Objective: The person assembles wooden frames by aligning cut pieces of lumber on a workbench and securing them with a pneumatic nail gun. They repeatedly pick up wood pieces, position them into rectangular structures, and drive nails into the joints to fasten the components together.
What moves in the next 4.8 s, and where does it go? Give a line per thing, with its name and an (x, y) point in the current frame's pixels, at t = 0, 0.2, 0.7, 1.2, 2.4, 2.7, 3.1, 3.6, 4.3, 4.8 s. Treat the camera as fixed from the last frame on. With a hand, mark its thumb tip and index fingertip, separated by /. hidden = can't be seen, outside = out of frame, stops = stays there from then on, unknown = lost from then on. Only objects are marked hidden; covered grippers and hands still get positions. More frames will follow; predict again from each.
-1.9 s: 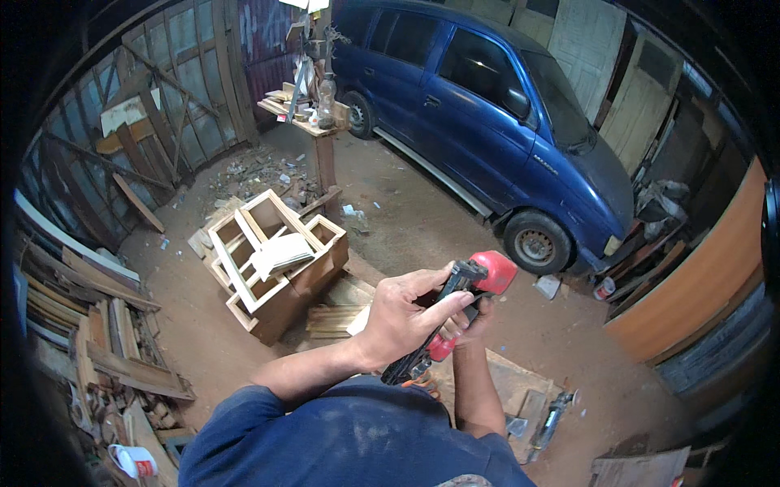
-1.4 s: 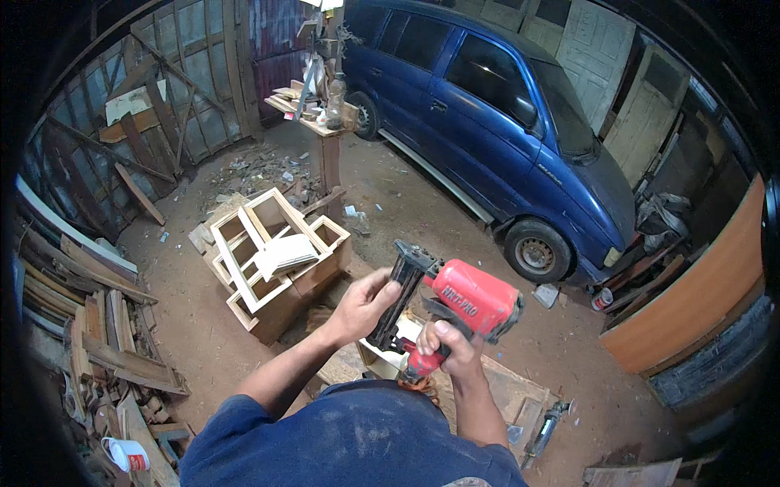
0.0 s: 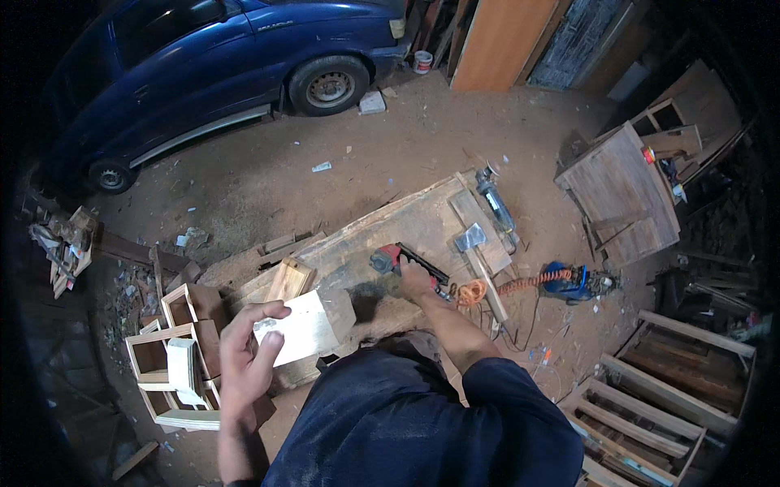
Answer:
red pneumatic nail gun: (402, 262) (383, 277) (394, 279) stops
long pale wooden drawer box: (305, 326) (297, 328) (297, 328) (287, 320) (311, 344) (310, 351) (310, 350) (313, 354) (304, 366) (304, 366)
black mallet with wooden handle: (479, 263) (479, 263) (479, 263) (464, 264) (418, 321) (406, 326) (417, 327) (437, 288) (444, 236) hidden
orange coiled air hose: (494, 290) (482, 294) (453, 280) stops
left hand: (279, 337)/(279, 315) outside/(440, 431) (350, 360)/(348, 375) (290, 330)/(278, 326) (326, 309)/(309, 303) (354, 308)/(344, 302) (356, 312)/(354, 304) (354, 317)/(346, 302) (390, 456)/(392, 454) (428, 459)/(431, 453)
right hand: (396, 277)/(404, 264) (398, 288)/(401, 277) (469, 293)/(480, 278) (445, 278)/(446, 282) (426, 347)/(431, 332) (411, 356)/(418, 342) (417, 360)/(424, 349) (437, 319)/(436, 312) (400, 251)/(397, 237) (339, 374)/(330, 366)

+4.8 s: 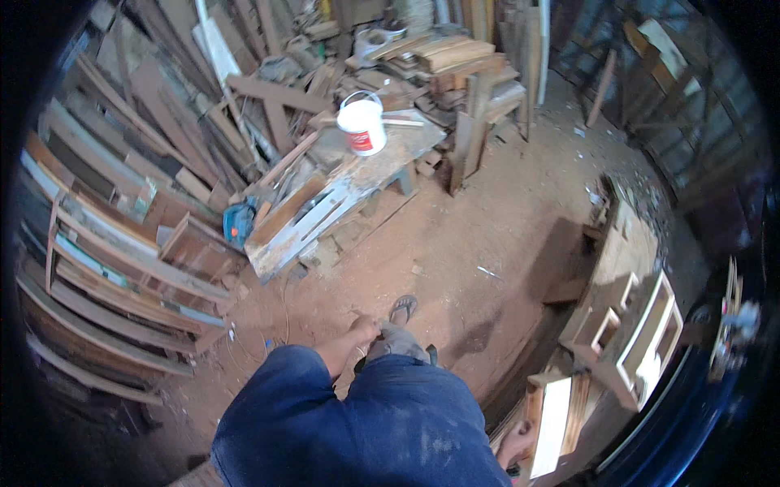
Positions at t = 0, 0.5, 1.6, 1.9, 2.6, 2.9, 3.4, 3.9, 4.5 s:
left hand: (379, 323)/(377, 327) (359, 263)/(356, 268) (143, 274)/(150, 250) (60, 283)/(55, 261) (195, 425)/(198, 427) (146, 437)/(151, 438) (187, 470)/(192, 469) (205, 444)/(207, 441) (162, 473)/(167, 474)
right hand: (522, 422)/(529, 422) (520, 339)/(520, 342) (375, 190)/(380, 192) (300, 222)/(304, 224) (201, 325)/(203, 324) (207, 318)/(211, 319) (172, 375)/(174, 374) (134, 436)/(136, 437) outside

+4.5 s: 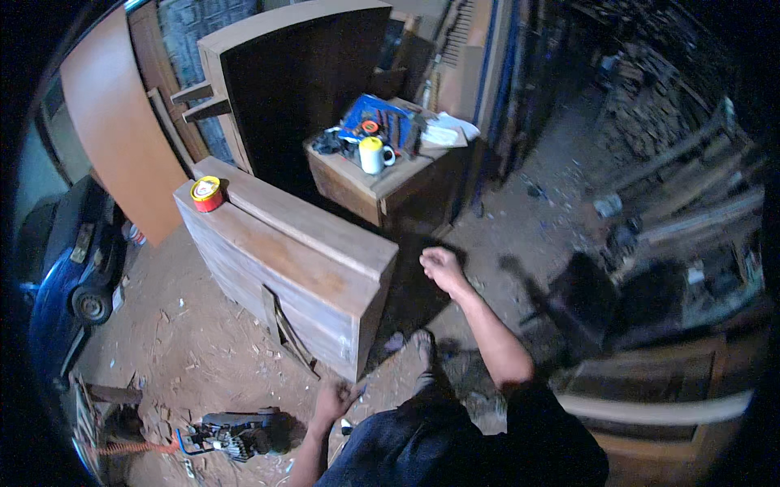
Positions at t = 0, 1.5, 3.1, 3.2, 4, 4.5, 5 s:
red-handled pincers: (413, 136) (283, 190) outside hidden hidden hidden hidden
left hand: (361, 394)/(349, 396) (232, 472)/(230, 473) unknown
right hand: (421, 258)/(422, 253) (319, 219)/(302, 198) unknown

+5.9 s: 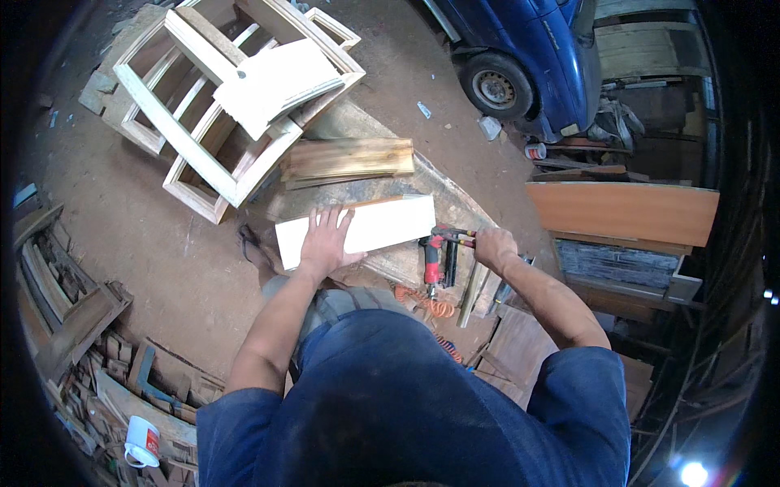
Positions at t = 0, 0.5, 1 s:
red-handled pincers: (467, 237) (466, 240) (462, 272)
right hand: (476, 245)/(485, 242) (480, 250)/(486, 242) (461, 287)/(457, 287)

